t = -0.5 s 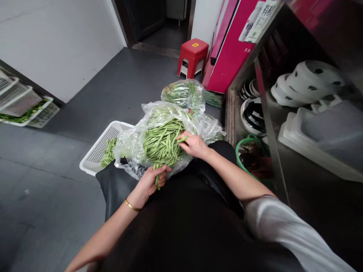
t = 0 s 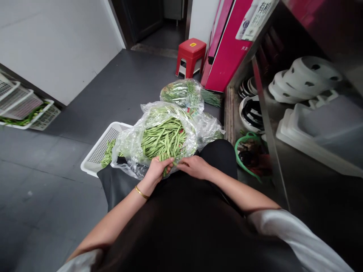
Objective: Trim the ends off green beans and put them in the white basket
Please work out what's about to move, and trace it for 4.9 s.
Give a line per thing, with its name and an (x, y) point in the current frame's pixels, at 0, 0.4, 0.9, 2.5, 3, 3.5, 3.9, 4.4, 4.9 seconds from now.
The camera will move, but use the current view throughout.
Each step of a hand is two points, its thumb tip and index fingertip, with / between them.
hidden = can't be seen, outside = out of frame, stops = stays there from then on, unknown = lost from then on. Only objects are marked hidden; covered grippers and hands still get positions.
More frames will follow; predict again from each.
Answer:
bunch of green beans: (166, 168) (168, 170) (164, 171) (165, 167) (163, 163) (147, 164) (163, 166) (162, 171) (158, 167)
left hand: (175, 159)/(170, 163) (174, 163)/(176, 161) (174, 165)/(174, 168) (175, 164)/(171, 163) (170, 162)/(166, 162) (157, 159)/(158, 153) (172, 157)/(168, 162) (174, 169)/(171, 169) (163, 160)/(161, 160)
right hand: (179, 164)/(182, 167) (181, 165)/(182, 169) (178, 144)/(177, 147) (168, 169)/(177, 166) (171, 151)/(174, 161) unknown

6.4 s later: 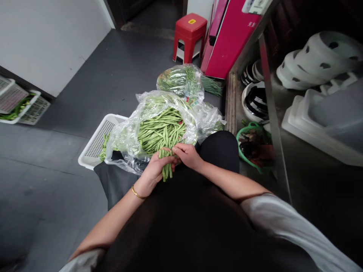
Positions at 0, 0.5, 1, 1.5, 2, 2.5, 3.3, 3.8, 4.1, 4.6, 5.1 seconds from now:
bunch of green beans: (166, 163) (145, 163) (158, 160) (158, 159) (163, 169) (154, 164) (162, 161) (156, 162) (161, 164) (161, 166) (57, 142)
left hand: (175, 159)/(171, 155) (154, 156)/(150, 154) (164, 149)/(166, 149) (167, 155)/(165, 150) (173, 165)/(172, 161) (162, 153)/(161, 154) (165, 150)/(166, 155) (167, 156)/(162, 153) (171, 161)/(166, 156) (164, 170)/(165, 162) (75, 145)/(60, 136)
right hand: (175, 149)/(177, 158) (161, 152)/(167, 147) (166, 142)/(169, 143) (170, 151)/(173, 152) (182, 147)/(181, 149) (175, 152)/(176, 156) (166, 151)/(169, 156) (170, 153)/(175, 155) (169, 163)/(174, 157) (166, 162)/(171, 167) (171, 160)/(174, 161)

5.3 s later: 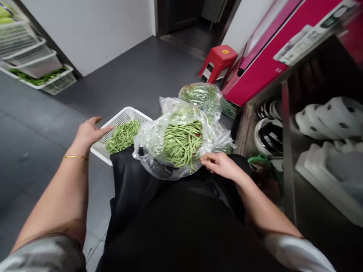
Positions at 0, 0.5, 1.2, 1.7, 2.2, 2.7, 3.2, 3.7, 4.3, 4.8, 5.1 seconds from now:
bunch of green beans: hidden (185, 155) (183, 160) (190, 162) (183, 169) (190, 173) (175, 162) (180, 166) (176, 151) (181, 164) (185, 161)
left hand: (113, 126)/(105, 120) (189, 155)/(185, 159) (187, 153)/(187, 158) (196, 165)/(193, 167) (188, 163)/(187, 175) (198, 178)/(192, 183) (187, 157)/(184, 156) (189, 158)/(184, 161) (183, 141)/(185, 141) (192, 154)/(191, 161) (197, 153)/(192, 153)
right hand: (200, 162)/(200, 163) (185, 160)/(187, 158) (185, 180)/(187, 184) (189, 179)/(192, 185) (206, 159)/(201, 160) (194, 182)/(194, 182) (200, 166)/(204, 169) (199, 170)/(199, 173) (201, 151)/(199, 147) (202, 156)/(204, 156) (199, 162)/(194, 158)

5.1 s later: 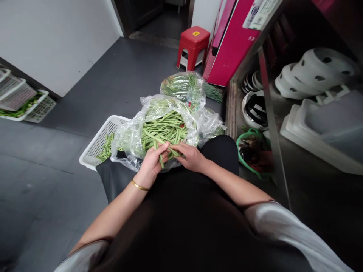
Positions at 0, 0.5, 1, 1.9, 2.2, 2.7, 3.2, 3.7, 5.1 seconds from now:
bunch of green beans: (162, 156) (164, 156) (163, 162) (168, 167) (153, 158) (162, 162) (161, 165) (166, 169) (154, 160)
left hand: (171, 145)/(169, 146) (171, 147)/(171, 148) (173, 154)/(171, 159) (181, 162)/(178, 165) (160, 148)/(161, 148) (171, 154)/(167, 158) (172, 158)/(170, 160) (174, 168)/(177, 165) (159, 152)/(159, 156)
right hand: (177, 153)/(171, 151) (177, 166)/(179, 172) (177, 148)/(175, 148) (179, 158)/(181, 164) (178, 155)/(184, 156) (172, 162)/(174, 158) (176, 167)/(181, 171) (174, 159)/(173, 160) (178, 160)/(182, 159)

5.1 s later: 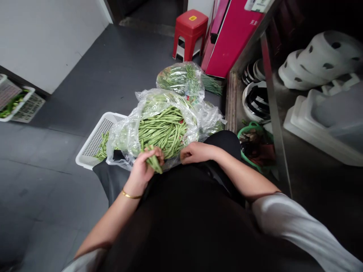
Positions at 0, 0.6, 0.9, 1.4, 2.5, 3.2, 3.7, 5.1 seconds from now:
bunch of green beans: (153, 160) (166, 169) (169, 163) (162, 161) (166, 169) (163, 166) (163, 168) (162, 164)
left hand: (158, 152)/(158, 156) (177, 163)/(176, 163) (175, 151)/(171, 158) (167, 149)/(166, 153) (174, 160)/(168, 164) (173, 160)/(171, 159) (167, 158)/(166, 157) (172, 156)/(170, 155)
right hand: (179, 158)/(182, 157) (179, 133)/(177, 129) (173, 141)/(172, 140) (173, 164)/(175, 170) (172, 156)/(172, 156) (172, 162)/(175, 159) (169, 167)/(170, 166) (180, 170)/(185, 171)

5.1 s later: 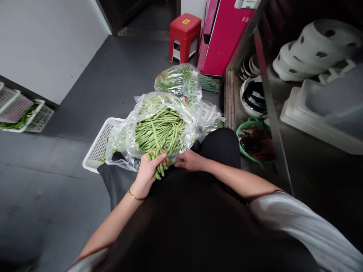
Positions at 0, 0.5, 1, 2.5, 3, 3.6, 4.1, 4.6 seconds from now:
bunch of green beans: (158, 162) (157, 166) (163, 171) (158, 158) (161, 167) (158, 168) (161, 168) (151, 170)
left hand: (167, 155)/(166, 153) (166, 158)/(164, 157) (174, 175)/(174, 170) (165, 152)/(159, 149) (169, 160)/(169, 157) (168, 164)/(167, 160) (171, 166)/(169, 161) (162, 165)/(161, 161)
right hand: (177, 168)/(182, 170) (164, 162)/(165, 161) (178, 171)/(185, 173) (167, 158)/(172, 168) (176, 165)/(179, 166) (179, 163)/(185, 166) (176, 161)/(177, 160) (160, 163)/(168, 169)

